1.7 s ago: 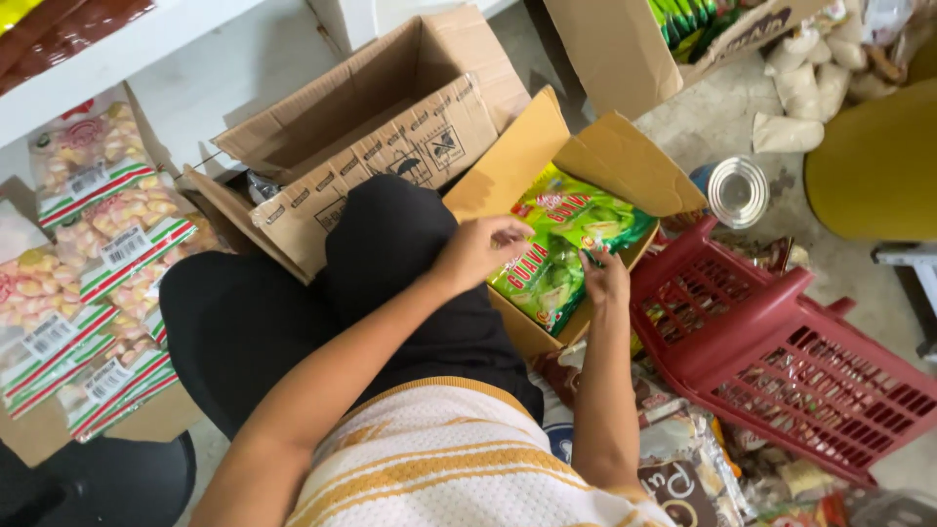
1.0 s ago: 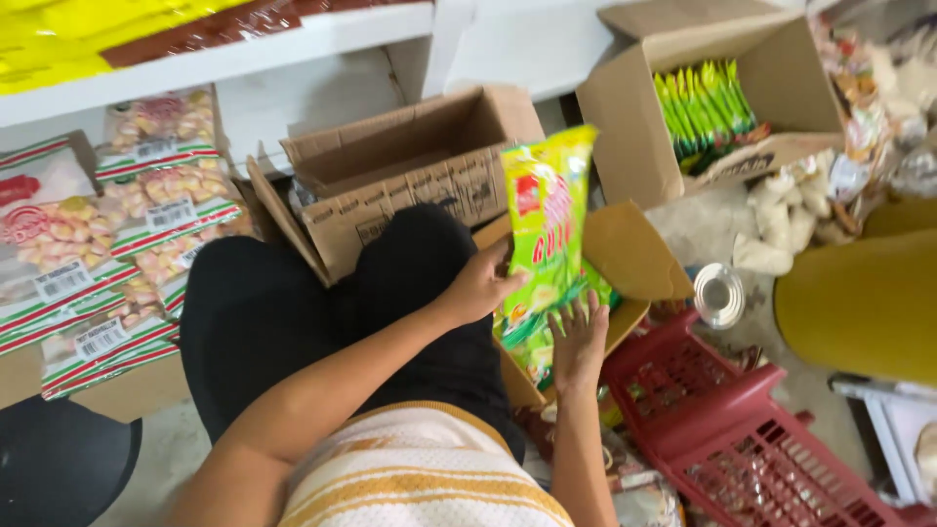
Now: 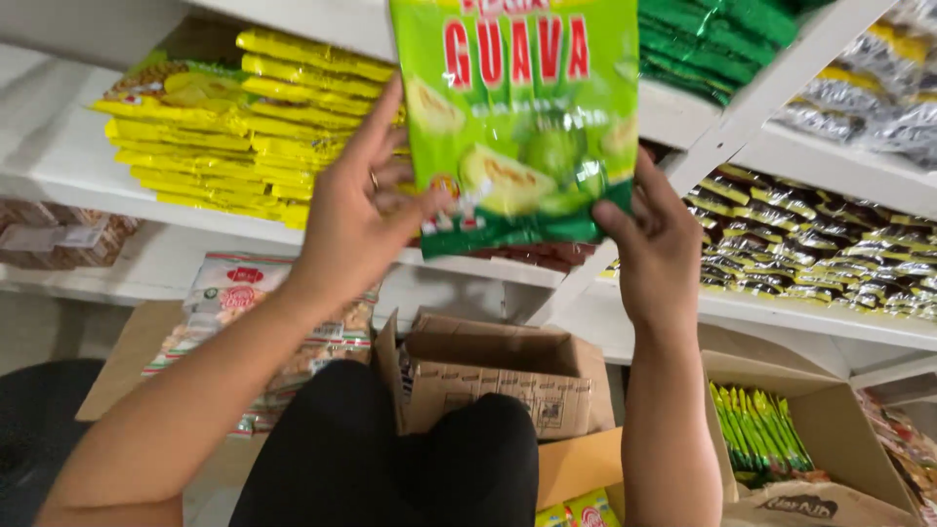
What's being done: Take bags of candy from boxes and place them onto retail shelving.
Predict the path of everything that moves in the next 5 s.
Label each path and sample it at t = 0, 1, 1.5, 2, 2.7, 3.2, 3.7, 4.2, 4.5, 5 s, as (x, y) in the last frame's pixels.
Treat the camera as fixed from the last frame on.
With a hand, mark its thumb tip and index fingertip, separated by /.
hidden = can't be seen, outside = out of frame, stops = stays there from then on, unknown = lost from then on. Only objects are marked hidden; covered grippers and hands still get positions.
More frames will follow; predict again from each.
green guava candy bag: (520, 110) outside outside hidden hidden hidden hidden hidden hidden outside
green guava candy bag: outside outside outside outside outside outside (607, 511) (600, 475) (604, 417) (540, 218)
left hand: (447, 196)/(390, 73) outside unknown
right hand: (594, 208)/(626, 143) outside outside (620, 113)/(633, 84) outside outside outside outside/(610, 508) (599, 490)/(618, 449) (577, 328)/(601, 243)

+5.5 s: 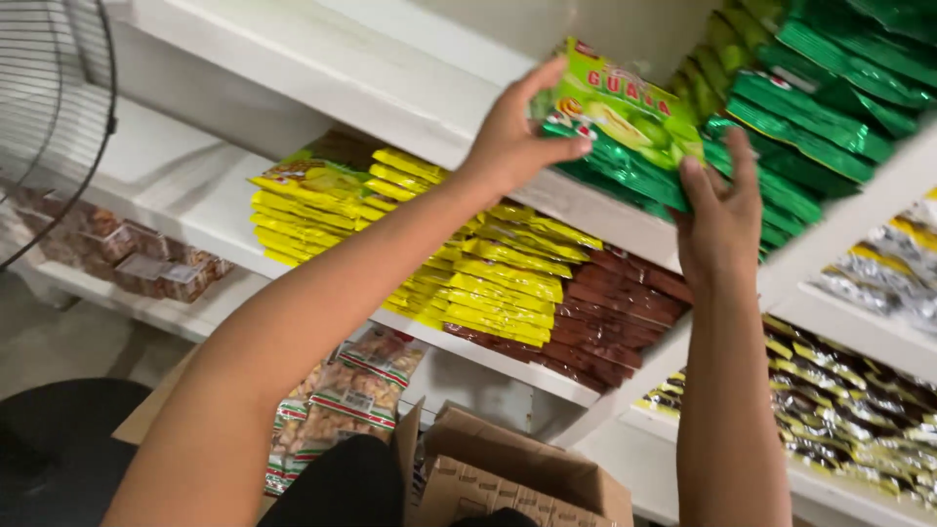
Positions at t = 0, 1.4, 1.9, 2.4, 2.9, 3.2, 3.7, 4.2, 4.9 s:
green guava candy bag: (621, 120) (629, 91) hidden hidden hidden hidden hidden hidden hidden
left hand: (584, 151)/(563, 59) (566, 104)/(573, 96) (652, 495)/(666, 484) outside outside outside outside outside outside
right hand: (672, 173)/(710, 135) (689, 166)/(686, 156) outside outside outside outside outside outside outside

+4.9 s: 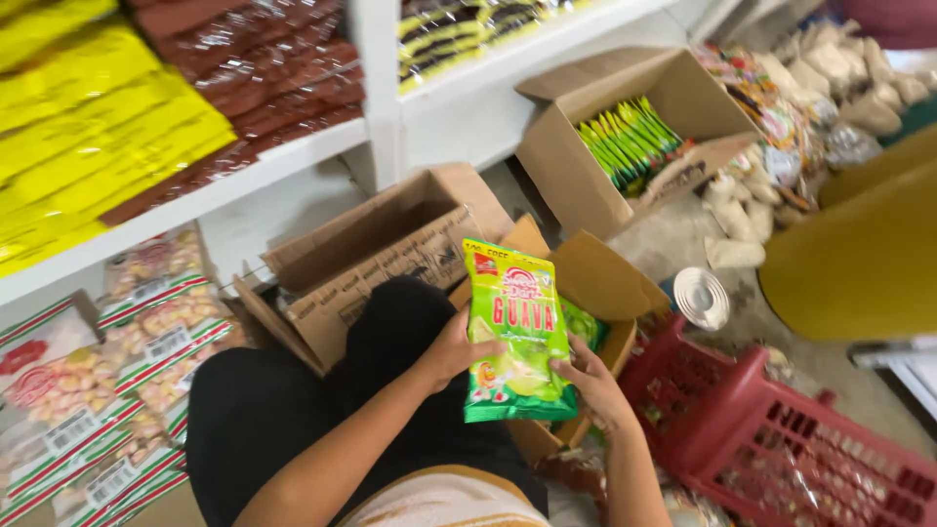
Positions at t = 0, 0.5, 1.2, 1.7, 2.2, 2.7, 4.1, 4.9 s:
green guava candy bag: (515, 332) (358, 237) outside outside outside outside hidden hidden
green guava candy bag: (530, 350) (530, 350) (530, 350) (530, 350) (530, 350) (530, 350) (530, 350) (568, 260)
left hand: (502, 347)/(500, 307) (336, 330)/(275, 255) unknown
right hand: (552, 362)/(551, 330) (456, 295)/(462, 194) outside outside outside outside (523, 346)/(548, 332) (592, 284)/(596, 272)

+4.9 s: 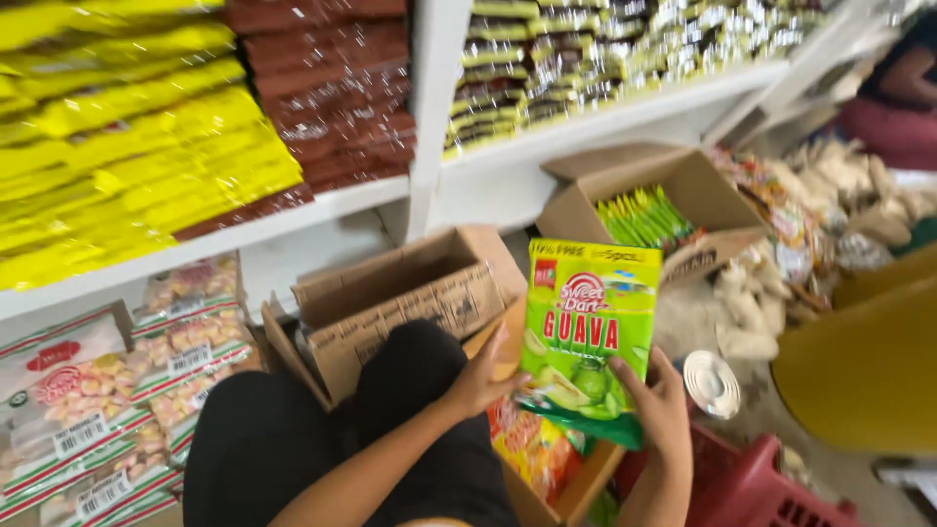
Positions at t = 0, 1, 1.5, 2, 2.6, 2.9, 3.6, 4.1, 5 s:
green guava candy bag: (586, 340) outside hidden hidden hidden outside hidden hidden hidden
left hand: (525, 379)/(507, 326) outside unknown
right hand: (611, 368)/(615, 353) (213, 150)/outside outside outside outside outside (444, 229)/(442, 212) (543, 405)/(547, 399) (583, 418)/(576, 416)

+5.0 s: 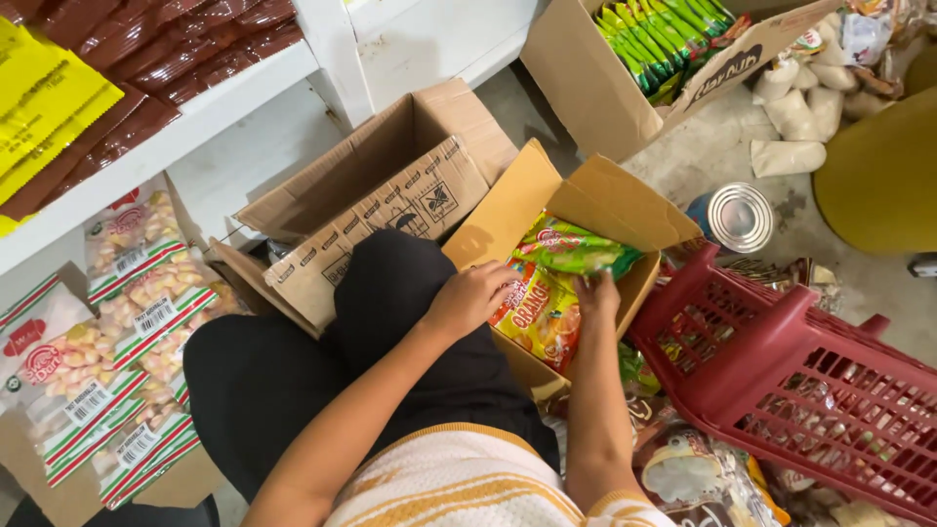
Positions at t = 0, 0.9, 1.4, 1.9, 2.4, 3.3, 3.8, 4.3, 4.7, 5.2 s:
green guava candy bag: (575, 249) (459, 236) (208, 279) (4, 336) outside hidden hidden hidden hidden hidden
left hand: (510, 288)/(517, 277) (413, 239)/(413, 204) (156, 369)/(42, 231) (48, 421)/outside outside unknown
right hand: (607, 267)/(599, 266) (491, 318)/(493, 296) (358, 278)/(366, 196) (217, 270)/(192, 224) (124, 381)/(21, 251) unknown

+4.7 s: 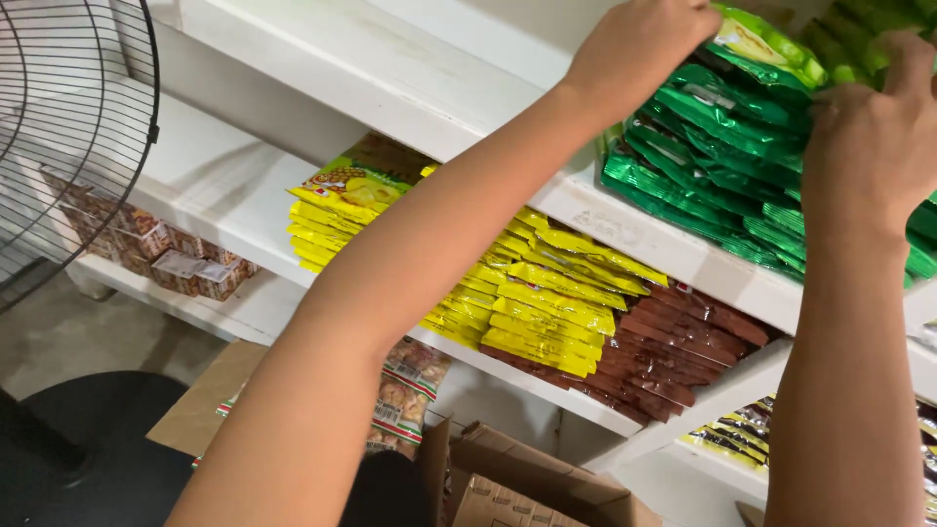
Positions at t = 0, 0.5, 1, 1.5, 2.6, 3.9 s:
green guava candy bag: (761, 50) (698, 60) (698, 60) (698, 60) (698, 60) hidden
green guava candy bag: hidden outside outside (372, 24) (379, 80) (736, 64)
green guava candy bag: hidden outside outside (431, 55) stops
green guava candy bag: hidden outside outside (394, 113) stops
left hand: (684, 40)/(686, 37) outside (286, 6)/(285, 6) (501, 120)/(512, 115) (317, 125)/(335, 104) (674, 42)/outside
right hand: (839, 130)/(827, 112) (603, 359)/(597, 346) (594, 396)/(586, 389) (542, 253)/(537, 234) (481, 136)/(484, 95) (784, 129)/(825, 85)

